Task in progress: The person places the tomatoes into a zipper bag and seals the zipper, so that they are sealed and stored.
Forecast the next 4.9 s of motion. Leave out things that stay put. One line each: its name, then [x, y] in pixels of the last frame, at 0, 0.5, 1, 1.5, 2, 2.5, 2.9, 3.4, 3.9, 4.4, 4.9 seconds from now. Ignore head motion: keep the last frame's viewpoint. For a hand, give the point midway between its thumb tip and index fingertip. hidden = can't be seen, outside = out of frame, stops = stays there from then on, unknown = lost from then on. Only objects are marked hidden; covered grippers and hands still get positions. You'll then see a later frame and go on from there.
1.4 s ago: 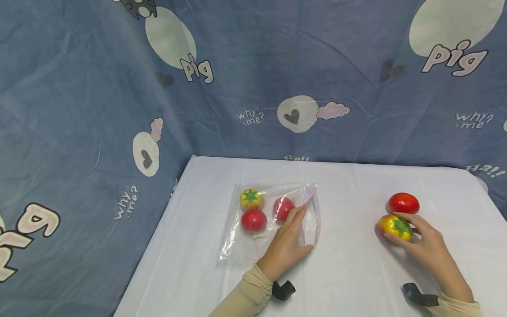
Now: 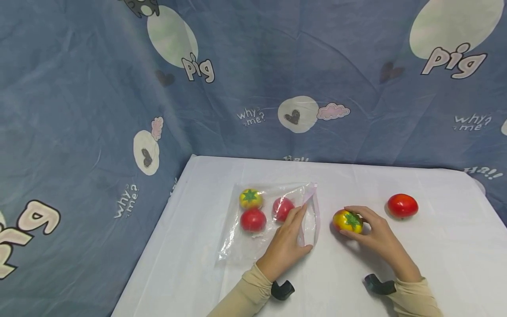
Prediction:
yellow-red tomato with green stem: [347, 223] [331, 219] [317, 217] [313, 219] [310, 220] [306, 215] [303, 213] [296, 208] [293, 203] stops
right hand: [335, 219] [318, 217] [302, 216] [297, 218] [305, 218] [301, 216] [299, 214] [296, 210] [291, 205] stops

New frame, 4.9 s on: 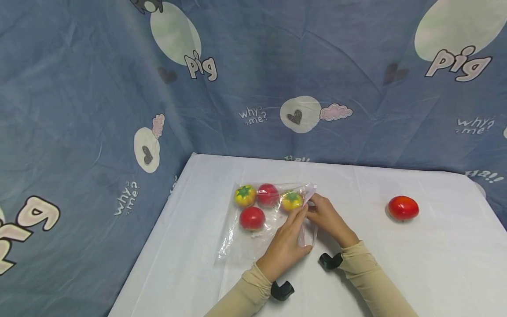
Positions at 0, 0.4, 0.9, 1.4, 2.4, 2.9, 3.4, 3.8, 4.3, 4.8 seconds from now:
right hand: [291, 202] [291, 200] [292, 201] [292, 203] [301, 203] [314, 204] [335, 203] [354, 201] [373, 199] [393, 202]

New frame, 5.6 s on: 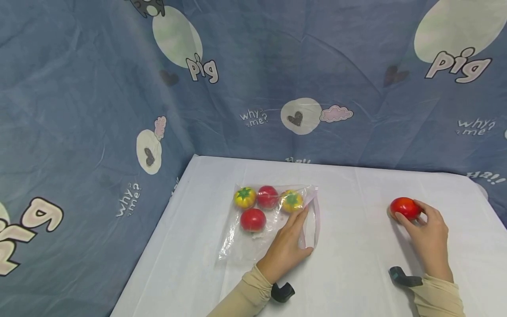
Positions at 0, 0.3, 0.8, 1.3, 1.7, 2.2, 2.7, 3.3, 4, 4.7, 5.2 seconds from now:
red tomato: [405, 210] [400, 210] [393, 209] [379, 209] [367, 210] [352, 212] [337, 215] [323, 219] [312, 220] [305, 224] [303, 225]
right hand: [398, 206] [393, 206] [387, 206] [373, 207] [361, 208] [345, 211] [332, 215] [318, 218] [304, 220] [303, 222] [301, 223]

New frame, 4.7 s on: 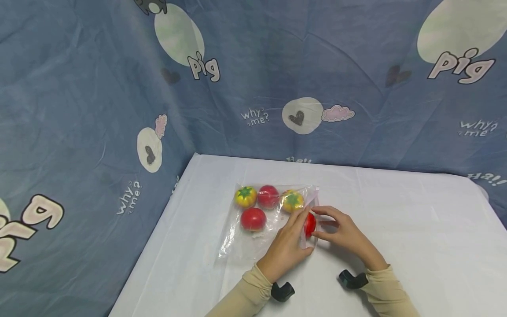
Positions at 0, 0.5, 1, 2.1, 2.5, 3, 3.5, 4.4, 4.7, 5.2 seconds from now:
red tomato: [306, 224] [304, 224] [289, 222] [278, 221] [277, 221] [278, 221] stops
left hand: [303, 225] [303, 225] [303, 225] [302, 225] [303, 226] [303, 225] [305, 225] [307, 225] [303, 221] [296, 215]
right hand: [304, 222] [301, 223] [294, 222] [289, 221] [286, 220] [290, 221] [294, 223] [306, 230] [311, 242] [312, 262]

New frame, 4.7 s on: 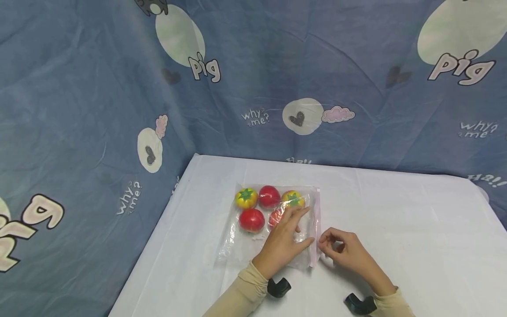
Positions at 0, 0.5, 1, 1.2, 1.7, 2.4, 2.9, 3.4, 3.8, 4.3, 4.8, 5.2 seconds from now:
clear zipper bag: [273, 225] [272, 226] [271, 226] [272, 226] [272, 227] [272, 226] [272, 227] [273, 226] [283, 232] [304, 236] [309, 236] [310, 236]
red tomato: [280, 220] [280, 220] [280, 220] [280, 220] [280, 220] [280, 220] [282, 223] [276, 222] [286, 226] [307, 229] [312, 228] [313, 228]
yellow tomato with green stem: [246, 198] [246, 198] [246, 198] [246, 198] [246, 198] [246, 198] [246, 201] [236, 206] [243, 228] [269, 258] [282, 267] [283, 267]
red tomato: [269, 196] [269, 196] [269, 196] [269, 196] [269, 196] [269, 196] [265, 193] [264, 202] [263, 210] [278, 230] [283, 236] [285, 236]
red tomato: [251, 220] [251, 220] [251, 220] [251, 220] [251, 220] [251, 220] [254, 226] [256, 232] [267, 245] [307, 262] [319, 259] [320, 257]
left hand: [303, 222] [296, 215] [295, 197] [298, 190] [303, 179] [308, 187] [308, 186] [295, 177] [280, 169] [263, 175] [256, 182] [257, 180]
right hand: [311, 243] [312, 263] [307, 267] [307, 268] [308, 268] [307, 267] [309, 267] [316, 262] [337, 240] [350, 198] [346, 184] [348, 185]

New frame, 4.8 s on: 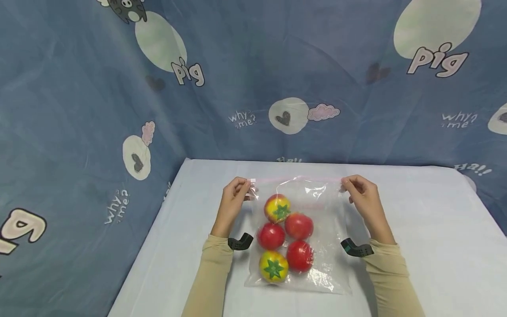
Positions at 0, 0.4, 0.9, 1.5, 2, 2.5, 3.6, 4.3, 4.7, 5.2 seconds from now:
yellow-red tomato with green stem: [277, 209] [279, 209] [280, 210] [280, 210] [281, 211] [282, 212] [285, 216] stops
right hand: [333, 181] [336, 181] [335, 182] [337, 179] [328, 170] [295, 168] [251, 182] [251, 184] stops

